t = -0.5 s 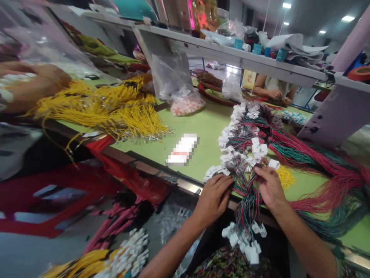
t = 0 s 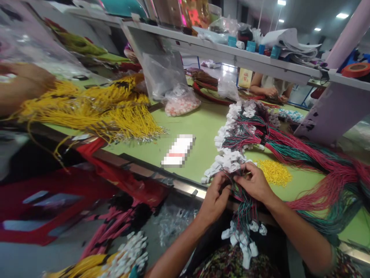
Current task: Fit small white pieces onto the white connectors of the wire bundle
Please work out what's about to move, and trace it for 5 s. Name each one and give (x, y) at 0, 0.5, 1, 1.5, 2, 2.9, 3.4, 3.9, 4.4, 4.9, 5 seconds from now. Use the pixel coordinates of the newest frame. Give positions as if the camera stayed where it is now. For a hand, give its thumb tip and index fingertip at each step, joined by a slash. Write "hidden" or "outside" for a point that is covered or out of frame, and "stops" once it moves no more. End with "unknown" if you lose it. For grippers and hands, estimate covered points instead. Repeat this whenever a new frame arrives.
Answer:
smartphone with lit screen: (178, 150) (178, 150) (179, 150) (198, 137) (206, 130) (211, 130) stops
left hand: (230, 185)/(234, 174) (217, 180)/(218, 183) (186, 161)/(165, 149) (202, 146)/(185, 131) (208, 135)/(194, 124) (265, 193)/(266, 185) (261, 186)/(260, 189) (265, 182)/(261, 178) (256, 176)/(257, 180) (256, 182)/(254, 183) (257, 182)/(256, 183)
right hand: (233, 179)/(237, 173) (246, 170)/(247, 171) (243, 171)/(245, 170) (242, 173)/(245, 171) (241, 175)/(244, 168) (257, 184)/(254, 172) (271, 175)/(265, 163) (263, 178)/(262, 175) (273, 177)/(272, 176) (271, 186)/(269, 189) (270, 186)/(269, 189)

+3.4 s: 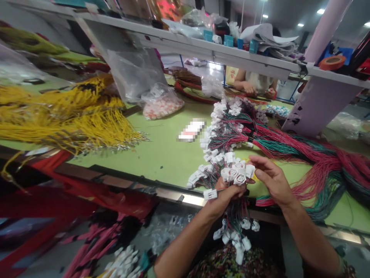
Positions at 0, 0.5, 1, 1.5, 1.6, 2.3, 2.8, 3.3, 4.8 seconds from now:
tiny yellow insert: hidden hidden hidden hidden hidden (253, 179) (250, 179) (249, 178) (253, 188)
left hand: (247, 184)/(248, 187) (252, 180)/(248, 176) (242, 175)/(244, 178) (243, 181)/(241, 182) (244, 180)/(243, 182) (249, 181)/(249, 177) (244, 177)/(248, 183) (245, 177)/(248, 183) (251, 193)/(249, 188)
right hand: (256, 172)/(250, 160) (249, 176)/(248, 173) (262, 173)/(261, 172) (262, 182)/(260, 185) (260, 182)/(259, 186) (258, 184)/(252, 181) (257, 182)/(250, 180) (256, 182)/(249, 181) (254, 188)/(255, 189)

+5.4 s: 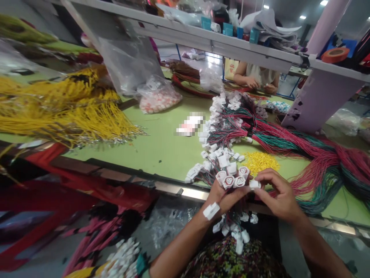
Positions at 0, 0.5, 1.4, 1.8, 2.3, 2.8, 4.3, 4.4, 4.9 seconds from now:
left hand: (249, 185)/(249, 181) (247, 182)/(249, 191) (244, 177)/(245, 171) (243, 177)/(243, 172) (246, 183)/(246, 176) (246, 185)/(247, 178) (248, 186)/(253, 189) (247, 188)/(251, 193) (247, 184)/(249, 175)
right hand: (258, 189)/(256, 184) (263, 192)/(259, 184) (261, 169)/(259, 169) (259, 175)/(255, 177) (259, 178)/(255, 179) (258, 184)/(249, 182) (259, 202)/(258, 189) (255, 196)/(254, 184) (250, 180)/(254, 179)

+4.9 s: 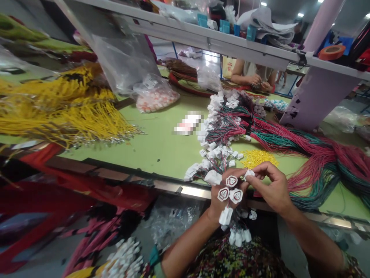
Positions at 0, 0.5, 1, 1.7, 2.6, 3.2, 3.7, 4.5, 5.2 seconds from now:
red and green wire bundle with white connectors: (232, 192) (227, 186) (228, 186) (227, 186) (228, 185) (227, 185) (227, 186) (228, 189) (230, 191)
left hand: (245, 181)/(247, 172) (241, 172)/(240, 167) (243, 174)/(241, 169) (241, 175)/(240, 170) (245, 175)/(244, 172) (245, 175)/(243, 172) (245, 179)/(245, 173) (246, 184)/(248, 176) (250, 188)/(252, 180)
right hand: (248, 177)/(252, 176) (257, 171)/(255, 172) (248, 175)/(250, 178) (249, 176)/(248, 178) (252, 174)/(249, 175) (249, 175)/(249, 176) (254, 176)/(249, 175) (255, 182)/(246, 180) (250, 182)/(251, 176)

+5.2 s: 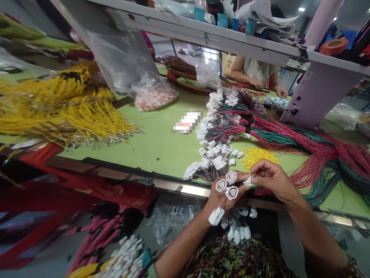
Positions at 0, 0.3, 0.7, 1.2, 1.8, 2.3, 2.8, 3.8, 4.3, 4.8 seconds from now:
tiny yellow insert: hidden hidden hidden hidden hidden hidden (247, 172) (249, 181) hidden hidden
left hand: (250, 186)/(252, 178) (250, 186)/(252, 180) (239, 176)/(244, 174) (251, 193)/(256, 182) (243, 174)/(242, 168) (243, 175)/(242, 168) (243, 175)/(241, 170) (246, 184)/(245, 176) (247, 185)/(247, 178) (249, 186)/(250, 180)
right hand: (250, 180)/(251, 175) (251, 183)/(248, 174) (259, 229)/(256, 229) (251, 183)/(246, 176) (256, 171)/(253, 172) (255, 172)/(249, 172) (249, 174)/(249, 173) (254, 184)/(247, 183) (250, 181)/(251, 179) (251, 183)/(251, 179)

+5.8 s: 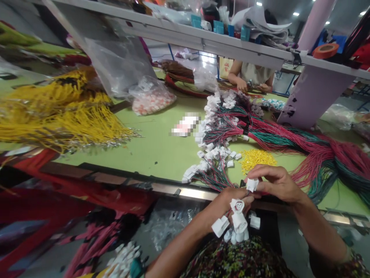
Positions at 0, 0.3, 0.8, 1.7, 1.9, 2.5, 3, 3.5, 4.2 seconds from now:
red and green wire bundle with white connectors: (235, 197) (233, 196) (229, 196) (224, 191) (225, 192) (227, 195) stops
left hand: (254, 197)/(251, 212) (254, 198)/(252, 183) (245, 191)/(242, 186) (240, 182)/(235, 180) (240, 181)/(234, 180) (244, 189)/(241, 183) (244, 191)/(245, 184) (245, 192)/(247, 185) (247, 192)/(249, 186)
right hand: (258, 187)/(250, 177) (257, 190)/(252, 184) (262, 181)/(259, 178) (248, 175)/(244, 173) (250, 175)/(245, 173) (251, 184)/(248, 185) (253, 189)/(246, 190) (250, 186)/(248, 186) (261, 206)/(258, 203)

